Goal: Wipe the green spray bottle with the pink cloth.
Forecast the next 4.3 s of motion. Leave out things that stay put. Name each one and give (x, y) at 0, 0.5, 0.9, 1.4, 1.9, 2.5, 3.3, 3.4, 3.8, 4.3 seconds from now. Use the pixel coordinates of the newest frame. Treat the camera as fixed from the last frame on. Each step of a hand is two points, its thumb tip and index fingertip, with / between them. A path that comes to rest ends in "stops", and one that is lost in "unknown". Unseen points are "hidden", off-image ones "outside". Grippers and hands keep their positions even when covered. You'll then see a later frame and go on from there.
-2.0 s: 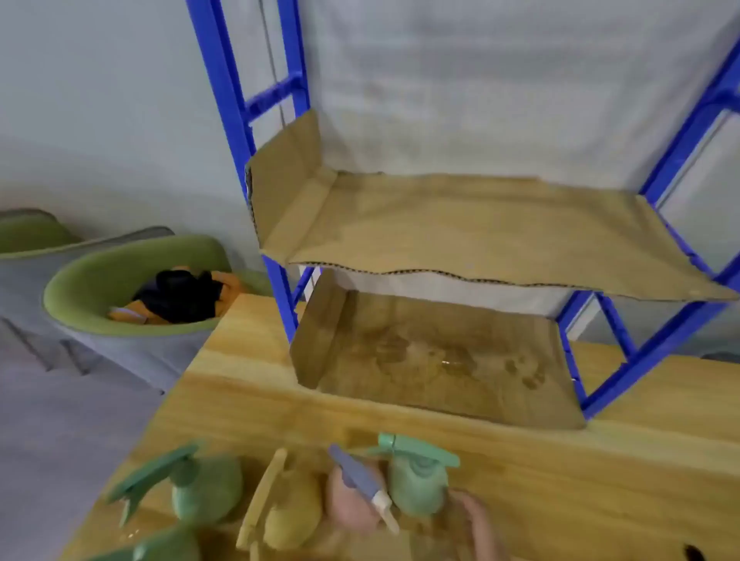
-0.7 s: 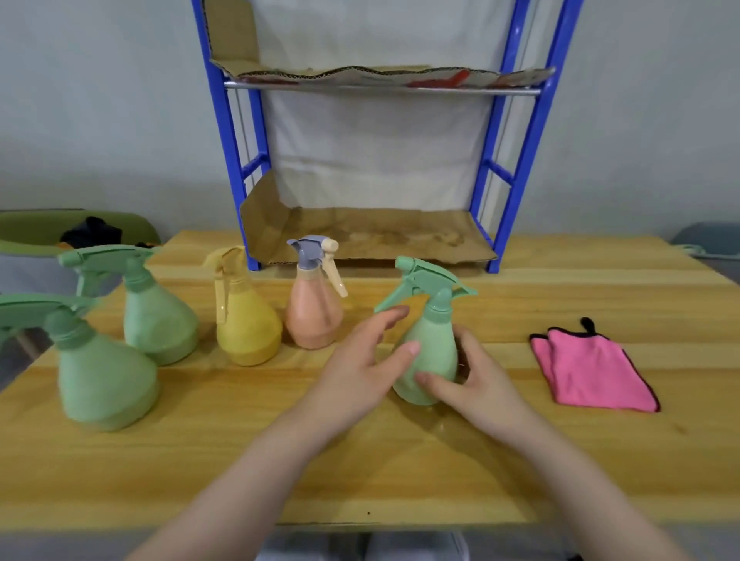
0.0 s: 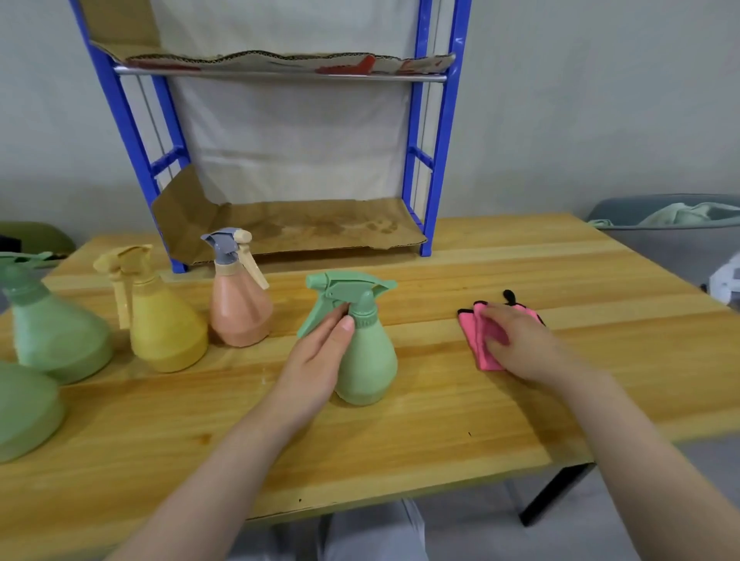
light green spray bottle: (364, 345) (373, 352) (366, 332) (339, 286) (327, 287) (324, 267) (350, 278) (355, 275) (346, 275) (330, 262)
pink cloth with black trim: (488, 335) (489, 345) (427, 321) (363, 292) (358, 303) (379, 299) (376, 297) (378, 294) (368, 303) (385, 301)
left hand: (351, 318)/(363, 301) (376, 329)/(389, 306) (368, 305)/(382, 288) (347, 258)/(345, 232) (333, 255)/(335, 236) (313, 240)/(316, 223) (348, 265)/(354, 233) (362, 266)/(360, 240) (324, 245)/(344, 232) (270, 229)/(300, 209)
right hand: (493, 340)/(479, 311) (488, 335)/(481, 331) (442, 298)/(434, 285) (347, 261)/(348, 232) (331, 285)/(330, 249) (360, 282)/(348, 248) (350, 270)/(351, 247) (350, 265)/(356, 250) (337, 279)/(345, 252) (361, 279)/(357, 248)

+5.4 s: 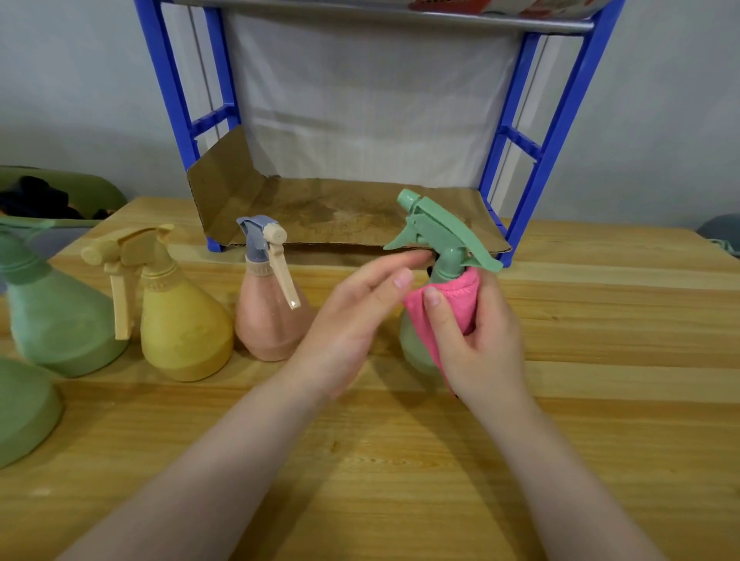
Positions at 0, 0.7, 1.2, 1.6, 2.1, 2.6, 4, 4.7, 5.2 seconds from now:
light green spray bottle: (437, 295) (394, 286) (395, 316) (398, 320) (398, 300) (411, 339) (396, 322) (435, 306) (411, 305)
pink cloth with black trim: (445, 310) (433, 311) (421, 326) (420, 331) (447, 347) (433, 349) (426, 347) (427, 340) (418, 339)
left hand: (419, 272)/(429, 253) (380, 255)/(383, 233) (407, 276)/(410, 250) (417, 287)/(433, 257) (389, 265)/(398, 236) (410, 291)/(436, 265) (382, 250)/(408, 270) (442, 310)/(447, 269) (404, 279)/(411, 248)
right hand: (429, 291)/(441, 280) (443, 295)/(435, 265) (425, 298)/(408, 269) (422, 296)/(406, 267) (450, 272)/(406, 285) (411, 320)/(399, 297) (411, 319)/(402, 280) (413, 296)/(414, 286) (396, 316)/(421, 265)

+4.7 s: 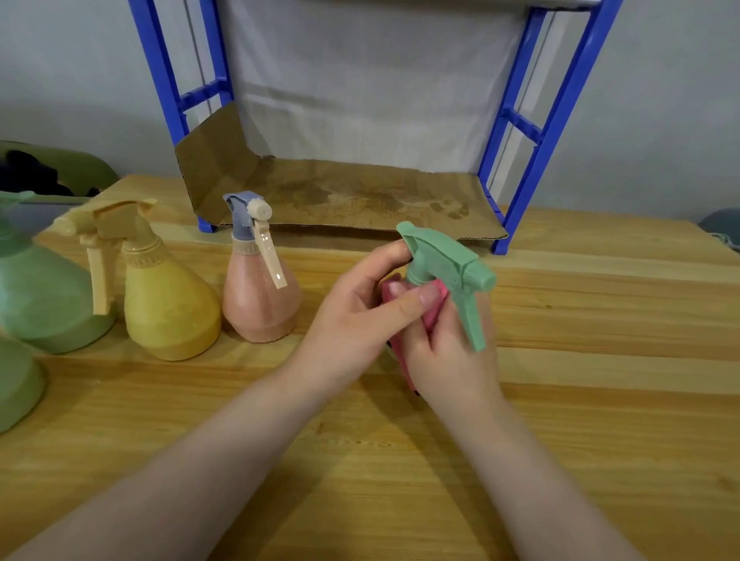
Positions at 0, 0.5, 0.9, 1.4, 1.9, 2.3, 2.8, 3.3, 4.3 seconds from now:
light green spray bottle: (425, 289) (400, 287) (387, 267) (403, 320) (415, 296) (394, 301) (402, 288) (387, 292) (390, 300)
pink cloth with black trim: (416, 324) (406, 322) (431, 310) (430, 331) (427, 325) (433, 331) (454, 326) (508, 281) (464, 301)
left hand: (431, 293)/(439, 251) (393, 260)/(402, 228) (352, 226)/(369, 194) (410, 275)/(438, 251) (428, 289)/(454, 236) (392, 254)/(419, 230) (389, 251)/(399, 216) (409, 277)/(392, 246) (432, 297)/(422, 263)
right hand: (403, 278)/(406, 269) (384, 297)/(413, 247) (436, 279)/(432, 239) (397, 294)/(393, 265) (391, 296)/(404, 265) (408, 304)/(408, 260) (458, 257)/(418, 288) (575, 229)/(498, 244) (472, 249)/(460, 296)

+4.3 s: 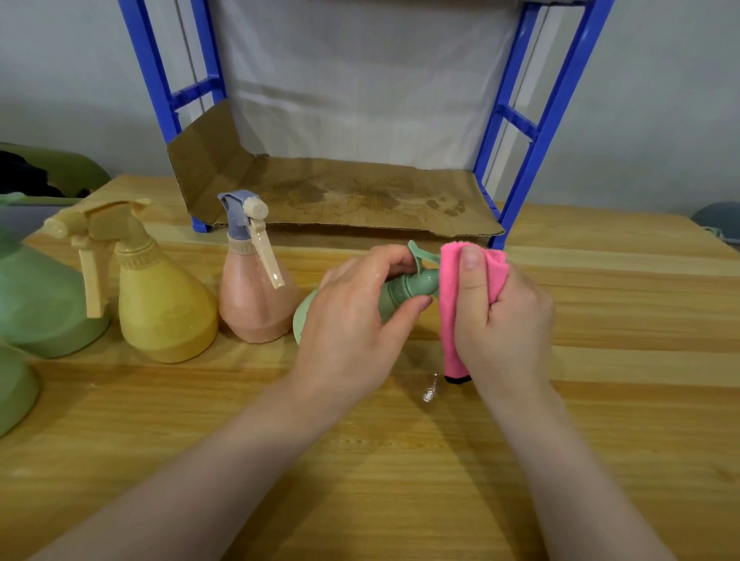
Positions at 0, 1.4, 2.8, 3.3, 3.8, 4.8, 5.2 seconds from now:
light green spray bottle: (387, 298) (380, 275) (401, 329) (403, 331) (398, 321) (393, 288) (414, 306)
pink cloth with black trim: (462, 298) (435, 313) (472, 309) (469, 303) (463, 304) (464, 291) (457, 296)
left hand: (430, 294)/(419, 261) (399, 266)/(389, 232) (438, 300)/(438, 266) (434, 287)/(446, 283) (414, 272)/(432, 280) (420, 292)/(409, 256) (428, 313)/(420, 281)
right hand: (470, 246)/(458, 294) (423, 272)/(420, 297) (455, 283)/(474, 293) (456, 275)/(459, 277) (449, 271)/(445, 260) (474, 246)/(467, 233) (461, 249)/(455, 266)

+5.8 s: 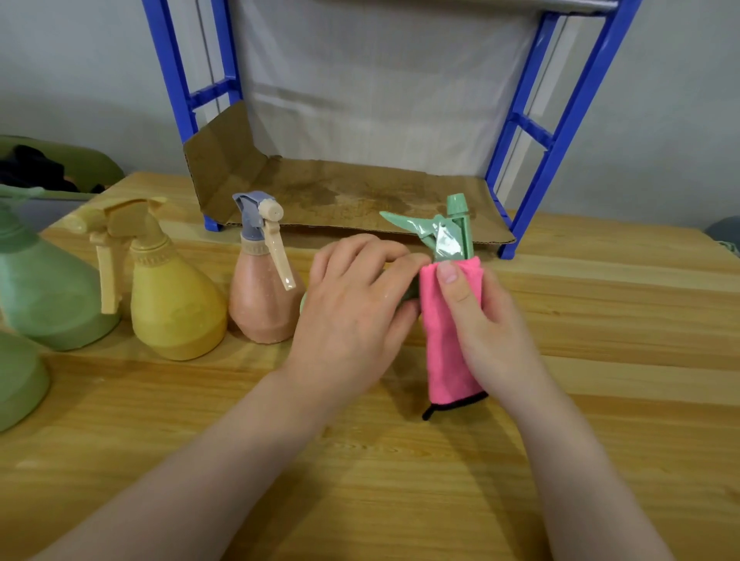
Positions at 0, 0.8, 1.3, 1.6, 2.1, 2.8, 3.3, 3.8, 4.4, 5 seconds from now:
light green spray bottle: (414, 283) (397, 268) (396, 266) (391, 264) (384, 253) (402, 278) (406, 298) (410, 288) (413, 293) (416, 297)
pink cloth with black trim: (449, 333) (455, 343) (452, 348) (450, 330) (434, 339) (415, 376) (453, 337) (421, 387) (443, 379) (452, 365)
left hand: (415, 289)/(419, 260) (410, 274)/(410, 241) (413, 274)/(409, 242) (401, 261)/(393, 225) (340, 220)/(342, 181) (410, 263)/(384, 215) (413, 273)/(388, 233) (420, 278)/(392, 230) (428, 288)/(403, 241) (416, 279)/(399, 238)
right hand: (449, 259)/(430, 272) (438, 266)/(419, 301) (436, 271)/(427, 299) (466, 264)/(446, 298) (430, 289)/(437, 271) (433, 269)/(387, 292) (447, 270)/(426, 278) (439, 275)/(392, 301) (452, 265)/(427, 317) (443, 284)/(424, 291)

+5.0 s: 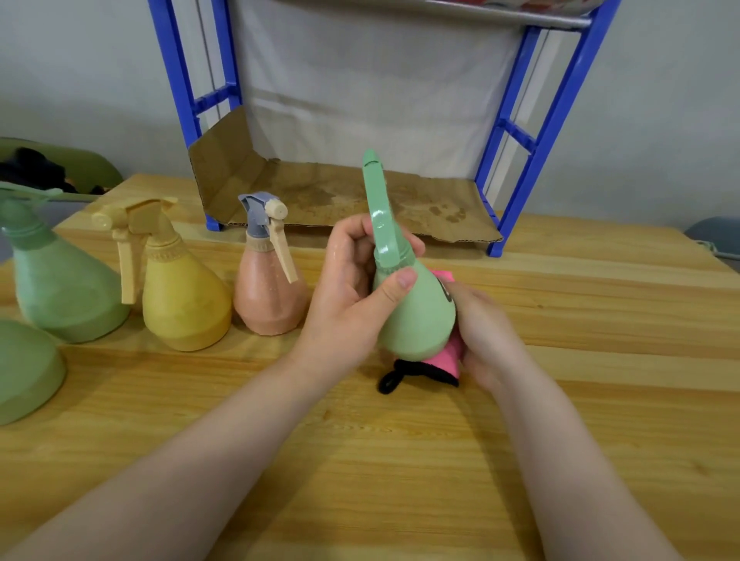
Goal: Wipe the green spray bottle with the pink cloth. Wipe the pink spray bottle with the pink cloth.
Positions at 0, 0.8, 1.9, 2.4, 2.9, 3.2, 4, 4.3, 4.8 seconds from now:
light green spray bottle: (407, 287) (498, 258) (507, 254) stops
pink cloth with black trim: (442, 353) (571, 334) (557, 327) (442, 282) (391, 278) (374, 276) (344, 290) (328, 292) (333, 284)
pink spray bottle with purple head: (268, 275) (268, 275) (268, 275) (268, 275) (275, 277) (283, 274) (302, 283) (307, 294) (287, 260)
left hand: (406, 271)/(391, 234) (519, 235)/(509, 208) (481, 292)/(475, 254) (272, 299)/(271, 292) (272, 241)/(257, 210) (278, 227)/(281, 214) (293, 229)/(308, 213) (310, 244)/(331, 228) (256, 206)/(274, 185)
right hand: (433, 278)/(415, 285) (585, 313)/(595, 292) (558, 301)/(580, 292) (453, 247)/(457, 227) (388, 242)/(407, 232) (373, 256)/(384, 241) (344, 265)/(331, 245) (307, 281)/(314, 233) (305, 295)/(329, 229)

